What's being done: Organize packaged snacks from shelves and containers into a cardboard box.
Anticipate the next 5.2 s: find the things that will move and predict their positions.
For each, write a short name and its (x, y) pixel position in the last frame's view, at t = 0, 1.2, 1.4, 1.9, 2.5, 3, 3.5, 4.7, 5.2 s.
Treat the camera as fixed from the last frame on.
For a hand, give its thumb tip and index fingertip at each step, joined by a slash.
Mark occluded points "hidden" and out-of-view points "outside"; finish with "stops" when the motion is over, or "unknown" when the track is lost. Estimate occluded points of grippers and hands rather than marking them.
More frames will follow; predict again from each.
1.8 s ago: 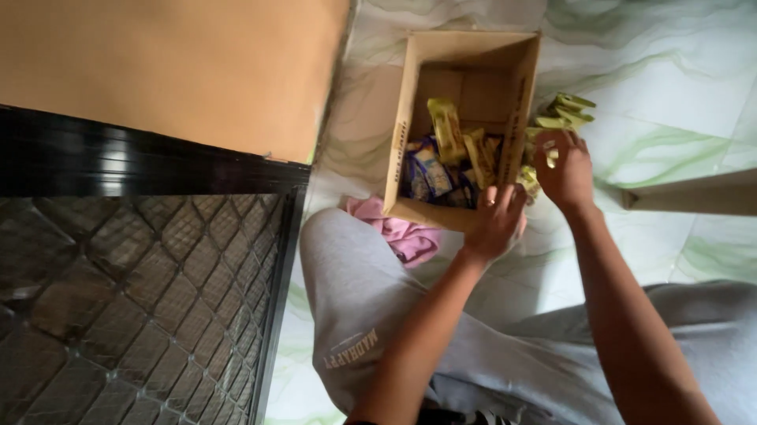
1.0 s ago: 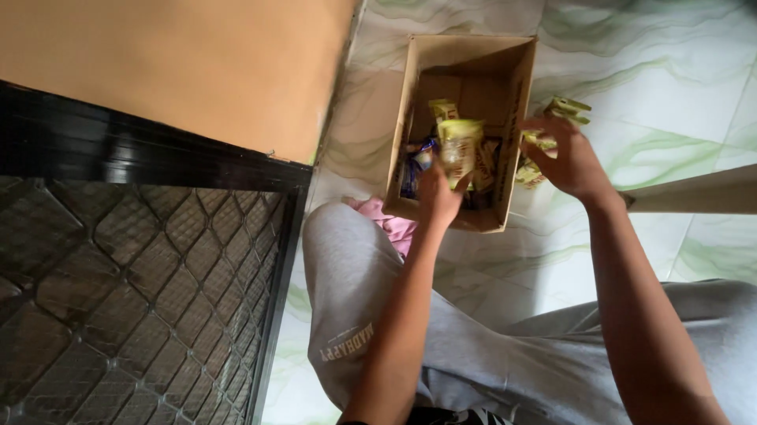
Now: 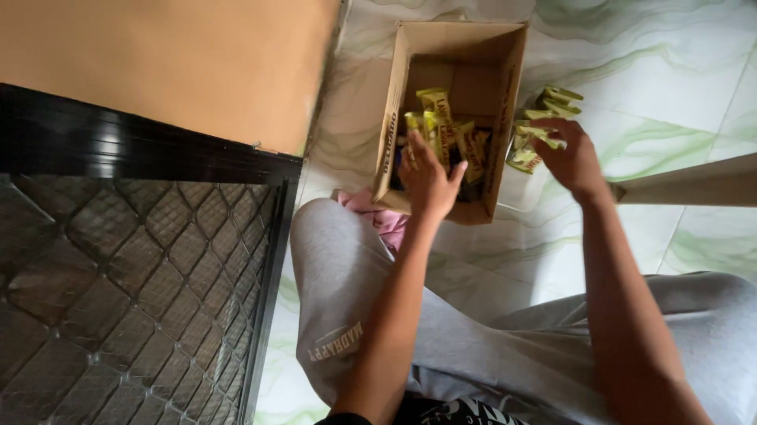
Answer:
yellow Lava Cake packet: (433, 135) (421, 145) stops
yellow Lava Cake packet: (538, 135) (460, 96) stops
yellow Lava Cake packet: hidden (509, 147) (507, 155) (470, 134) (446, 129) stops
yellow Lava Cake packet: hidden hidden (515, 126) (515, 129) (515, 132) (517, 126) (467, 160) (471, 155) (471, 155)
yellow Lava Cake packet: hidden hidden hidden hidden hidden hidden (526, 124) (540, 111) (527, 121)
left hand: (463, 160)/(415, 132) (485, 182)/(494, 154) (481, 195)/(502, 165) (468, 172)/(448, 146) (515, 191)/(531, 171) (504, 164)/(440, 125) (449, 187)/(449, 148) (464, 177)/(446, 141) (535, 232)/(540, 204)
right hand: (533, 143)/(535, 122) (518, 159)/(534, 130) (512, 166)/(522, 150) (486, 138)/(500, 117) (520, 164)/(517, 135) (534, 125)/(538, 111) (522, 131)/(516, 113) (527, 137)/(533, 112) (548, 149)/(545, 116)

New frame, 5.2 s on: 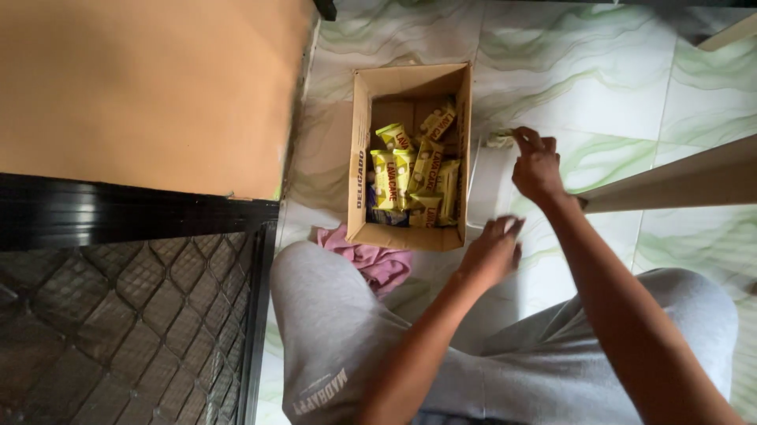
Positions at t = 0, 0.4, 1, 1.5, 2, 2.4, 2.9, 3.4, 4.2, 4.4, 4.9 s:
yellow Lava Cake packet: (502, 139) (458, 149) (446, 185) stops
white plastic tray: (493, 183) (493, 183) (473, 186) (510, 161) hidden hidden hidden hidden hidden hidden hidden
left hand: (519, 247)/(522, 219) (455, 183)/(425, 152) (424, 221)/(417, 205) (447, 213)/(446, 196) (567, 133)/(625, 139) unknown
right hand: (523, 165)/(517, 134) (501, 147)/(486, 141) (444, 207)/(436, 197) (503, 208)/(497, 203) outside unknown

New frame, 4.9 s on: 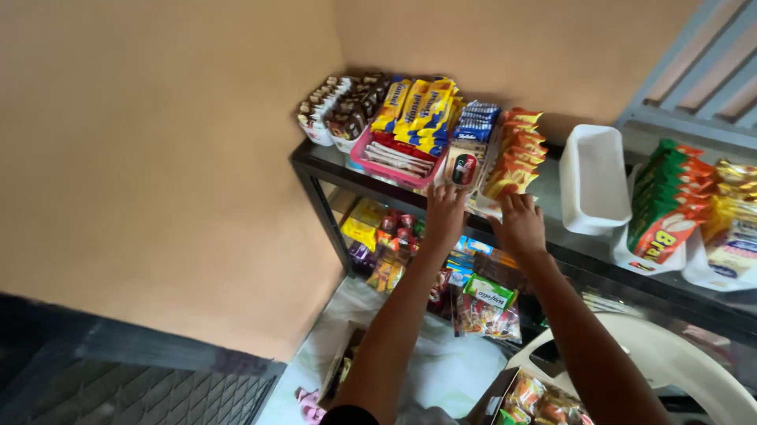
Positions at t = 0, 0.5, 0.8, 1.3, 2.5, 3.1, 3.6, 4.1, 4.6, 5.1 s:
tray of orange snack packets: (511, 159) (511, 181) (513, 181) (515, 212) (421, 359) (408, 371) (427, 338) stops
tray of blue and white cracker packets: (467, 151) (460, 164) (436, 183) (436, 183) hidden hidden hidden hidden (444, 281) (476, 208)
left hand: (464, 205)/(467, 187) (466, 226)/(469, 214) (463, 224)/(453, 204) (461, 253)/(474, 255) (404, 402)/(402, 371) (399, 402)/(399, 386) (402, 385)/(395, 369) (402, 380)/(405, 361) (447, 331)/(458, 305) (483, 252)/(484, 233)
right hand: (491, 223)/(499, 199) (494, 230)/(495, 222) (505, 237)/(511, 225) (507, 252)/(505, 238) (421, 414)/(421, 398) (411, 402)/(413, 391) (409, 396)/(419, 380) (408, 384)/(411, 365) (452, 333)/(462, 313) (511, 296)/(509, 259)

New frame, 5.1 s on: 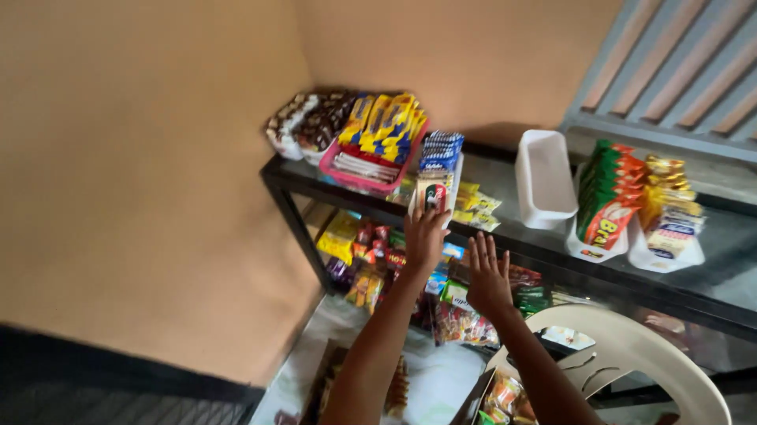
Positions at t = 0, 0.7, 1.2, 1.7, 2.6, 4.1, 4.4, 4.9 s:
tray of blue and white cracker packets: (436, 179) (415, 306) (419, 367) (415, 361) (398, 357) stops
pink basket of Hansel packets: (374, 143) (374, 143) hidden hidden hidden (387, 174) (387, 193) (359, 229)
left hand: (448, 231)/(449, 211) (433, 384)/(435, 373) outside/(415, 420) (390, 401)/(388, 391) (414, 370)/(415, 351) (390, 214)/(395, 211) (386, 236)/(397, 230) (355, 278)/(359, 274)
right hand: (477, 277)/(475, 239) (438, 353)/(442, 346) (432, 411)/(432, 424) (418, 390)/(422, 392) (414, 368)/(414, 343) (413, 258)/(417, 227) (410, 264)/(416, 233) (417, 255)/(397, 254)

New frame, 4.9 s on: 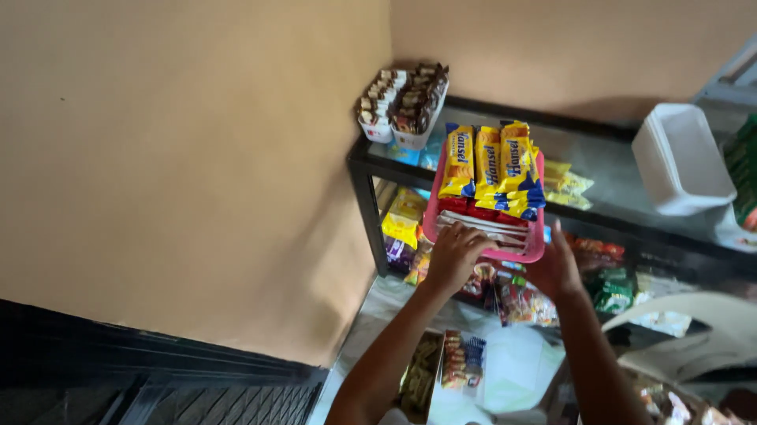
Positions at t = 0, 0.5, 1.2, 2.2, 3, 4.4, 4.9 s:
pink basket of Hansel packets: (488, 191) (505, 254) (515, 379) (448, 391) outside stops
tray of dark brown snack packets: (420, 104) (420, 104) hidden hidden hidden (499, 161) (490, 203)
left hand: (485, 251)/(493, 246) (455, 274)/(440, 251) (474, 409)/(462, 377) (420, 403)/(412, 401) (466, 415)/(463, 392) (473, 239)/(465, 219) (461, 234)/(476, 226)
right hand: (550, 222)/(515, 223) (542, 321)/(531, 308) outside/(551, 412) outside/(473, 413) (474, 419)/(474, 395) (485, 251)/(484, 218) (497, 294)/(489, 290)

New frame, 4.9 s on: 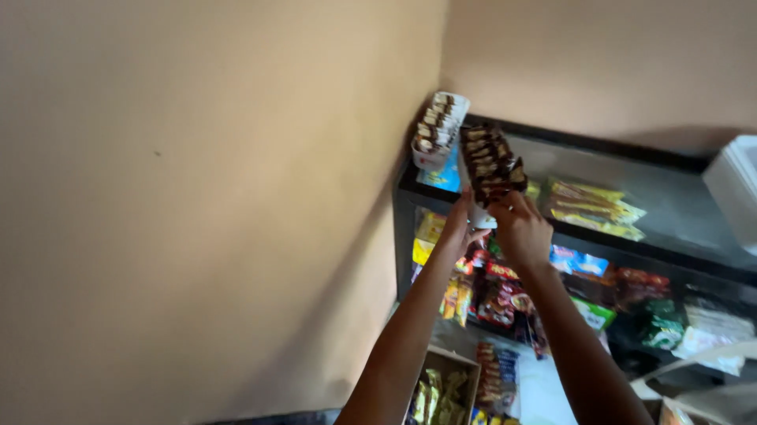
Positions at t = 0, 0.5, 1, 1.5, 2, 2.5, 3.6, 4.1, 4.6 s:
cardboard box: (444, 390) (444, 390) (444, 390) (444, 390) (444, 390) (444, 390) (372, 363) (347, 361) (349, 362)
tray of dark brown snack packets: (492, 171) (465, 223) (482, 326) (466, 416) outside outside outside (400, 422) (387, 397)
left hand: (466, 191)/(479, 194) (436, 242)/(443, 238) (447, 350)/(448, 323) outside/(435, 416) outside outside (364, 417)/(361, 414) (349, 421)/(350, 416) (346, 420)/(351, 413)
right hand: (499, 215)/(491, 212) (504, 293)/(503, 285) (515, 373)/(497, 357) outside outside outside outside outside (388, 422)/(390, 413)

